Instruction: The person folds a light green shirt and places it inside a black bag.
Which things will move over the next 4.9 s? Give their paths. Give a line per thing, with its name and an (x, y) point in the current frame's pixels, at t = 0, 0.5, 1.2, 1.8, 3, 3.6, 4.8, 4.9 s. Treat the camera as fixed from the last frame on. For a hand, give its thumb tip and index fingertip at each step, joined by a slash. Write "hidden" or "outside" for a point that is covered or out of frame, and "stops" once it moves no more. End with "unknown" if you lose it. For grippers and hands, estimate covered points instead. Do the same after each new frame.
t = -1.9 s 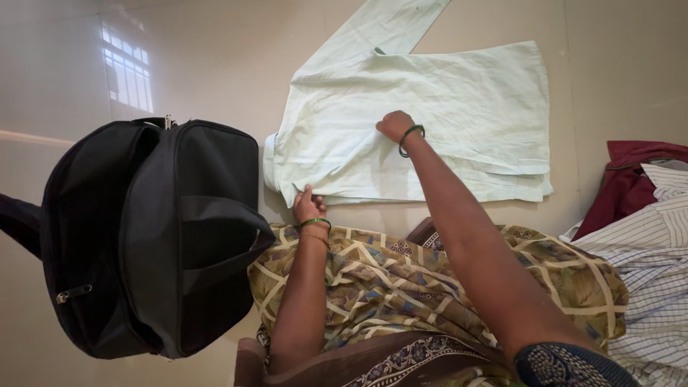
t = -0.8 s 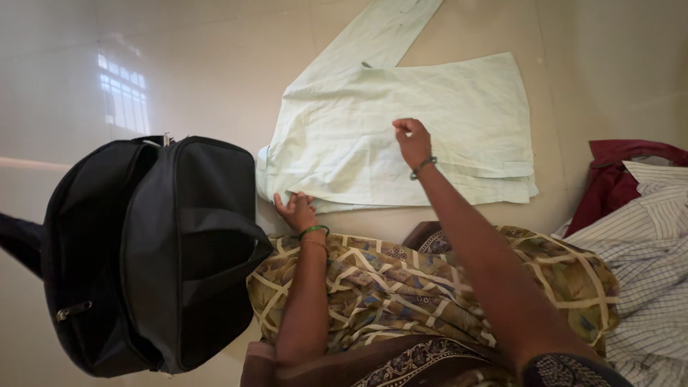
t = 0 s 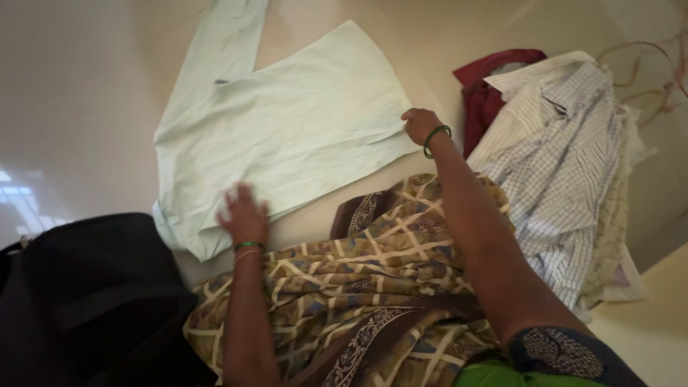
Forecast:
light green shirt: (277, 142) (276, 135) (277, 135) (280, 137) (279, 141) (264, 142) (270, 138) (271, 137)
left hand: (264, 207)/(246, 189) (242, 208)/(221, 195) (241, 212)/(230, 201) (245, 209)/(226, 197) (231, 208)/(222, 203) (300, 207)/(312, 199) (210, 216)/(217, 209) (210, 217)/(216, 211)
right hand: (405, 124)/(403, 119) (404, 110)/(416, 121) (412, 128)/(418, 120) (405, 127)/(407, 120) (405, 128)/(411, 123) (381, 93)/(377, 80) (401, 126)/(397, 120) (400, 125)/(397, 119)

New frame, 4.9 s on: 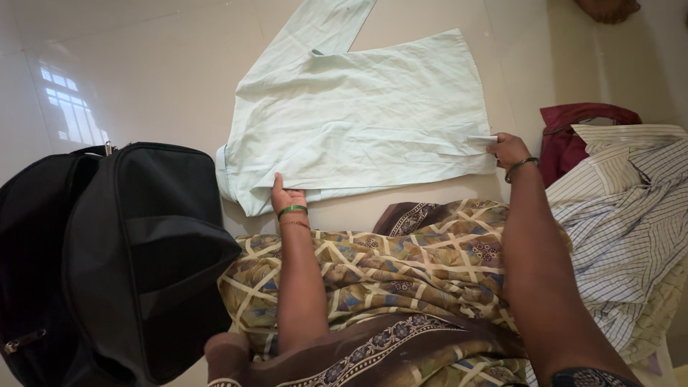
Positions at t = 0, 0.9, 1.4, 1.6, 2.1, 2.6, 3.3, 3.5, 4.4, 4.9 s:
left hand: (276, 174)/(282, 170) (271, 186)/(269, 185) (266, 190)/(270, 191) (265, 192)/(267, 190) (269, 190)/(264, 191) (275, 181)/(241, 181) (323, 172)/(321, 146) (325, 173)/(307, 153) (336, 172)/(320, 146) (335, 167)/(315, 141)
right hand: (484, 146)/(481, 140) (482, 127)/(483, 116) (313, 126)/(327, 120) (318, 127)/(334, 124) (314, 124)/(323, 123) (334, 122)/(327, 116) (334, 158)/(318, 135) (336, 154)/(342, 126) (437, 131)/(450, 104) (475, 146)/(486, 140)

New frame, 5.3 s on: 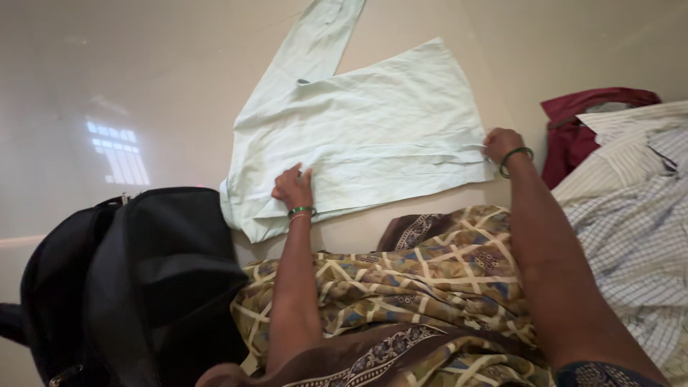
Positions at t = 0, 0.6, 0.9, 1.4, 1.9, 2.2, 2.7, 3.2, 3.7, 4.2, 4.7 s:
light green shirt: (353, 140) (347, 136) (345, 134) (347, 131) (347, 131) (347, 131) (362, 145) (361, 150) stops
left hand: (308, 172)/(296, 162) (339, 180)/(329, 157) (341, 186)/(324, 162) (350, 170)/(344, 145) (320, 181)/(304, 159) (314, 193)/(294, 172) (326, 220)/(332, 208) (321, 217)/(324, 213) (322, 225)/(325, 219) stops
right hand: (482, 151)/(487, 144) (472, 129)/(472, 120) (456, 141)/(452, 138) (354, 177)/(356, 151) (396, 164)/(410, 133) (405, 169)/(414, 137) (454, 190)/(449, 176) (445, 182)/(447, 182) (452, 184)/(451, 180) (455, 190)/(454, 181) (451, 192)/(450, 181)

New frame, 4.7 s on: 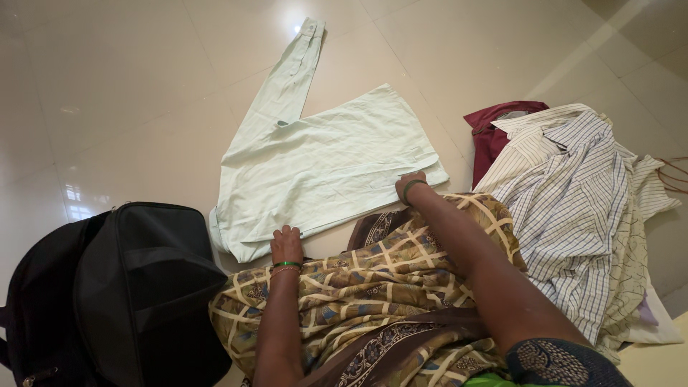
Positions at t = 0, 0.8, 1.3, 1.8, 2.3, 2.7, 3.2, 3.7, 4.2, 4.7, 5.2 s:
light green shirt: (323, 172) (323, 171) (323, 171) (324, 169) (320, 165) (320, 165) (320, 165) (320, 165) (320, 165) (320, 165) (308, 166)
left hand: (294, 240)/(295, 236) (293, 241)/(296, 236) (293, 242)/(296, 236) (293, 240)/(296, 235) (292, 195)/(291, 187) (265, 171)/(258, 154) (239, 176)/(221, 160) (308, 154)/(299, 136) (230, 177)/(211, 163) (257, 174)/(242, 154) (192, 153)/(185, 154)
right hand: (405, 197)/(403, 188) (402, 195)/(403, 189) (405, 197)/(405, 190) (405, 192)/(405, 189) (369, 150)/(371, 147) (289, 170)/(280, 153) (370, 100)/(377, 79) (295, 169)/(284, 147) (376, 107)/(385, 85) (353, 129)/(354, 103) (384, 68)/(373, 56)

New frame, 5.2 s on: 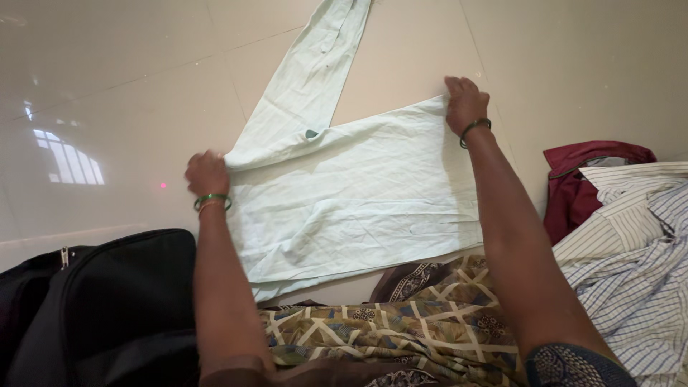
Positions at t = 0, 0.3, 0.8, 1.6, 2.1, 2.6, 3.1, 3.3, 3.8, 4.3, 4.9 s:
light green shirt: (349, 193) (351, 189) (359, 193) (364, 218) (362, 221) (363, 222) (360, 220) (363, 225) (362, 216) stops
left hand: (220, 158)/(212, 157) (237, 145)/(223, 137) (234, 164)/(233, 163) (275, 245)/(268, 234) (280, 235)/(259, 219) (277, 238)/(263, 211) (274, 237)/(275, 218) (270, 243)/(278, 223) (297, 216)/(300, 203) (310, 213)/(287, 194) (310, 204)/(286, 185)
right hand: (458, 98)/(447, 80) (449, 98)/(441, 94) (468, 120)/(468, 124) (477, 201)/(468, 192) (342, 160)/(340, 156) (318, 131)/(327, 108) (344, 223)/(353, 217) (392, 300)/(388, 303) (324, 211)/(319, 198) (397, 187)/(404, 157) (459, 157)/(479, 133)

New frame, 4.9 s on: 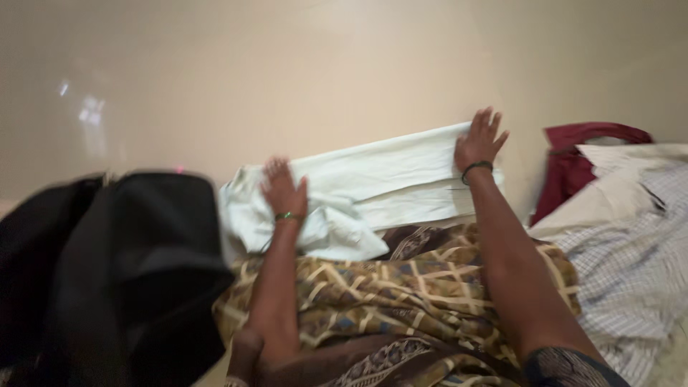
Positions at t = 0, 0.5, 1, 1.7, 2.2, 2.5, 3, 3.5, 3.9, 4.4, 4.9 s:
light green shirt: (355, 196) (355, 196) (355, 196) (367, 188) (354, 183) (363, 183) (380, 190) (379, 188) (381, 186) (395, 189) (385, 197)
left hand: (306, 178)/(283, 159) (281, 174)/(257, 155) (258, 178)/(237, 159) (322, 231)/(291, 220) (303, 225)/(289, 216) (309, 237)/(287, 212) (355, 235)/(363, 209) (370, 229)/(344, 199) (401, 242)/(371, 209) (365, 218)/(369, 212) (367, 254)/(376, 237)
right hand: (456, 136)/(476, 112) (396, 154)/(408, 124) (411, 144)/(428, 118) (359, 242)/(355, 235) (405, 209)/(404, 199) (365, 224)/(360, 210) (373, 234)/(357, 200) (377, 214)/(378, 210) (383, 195)/(376, 191) (401, 206)/(413, 162) (470, 247)/(464, 240)

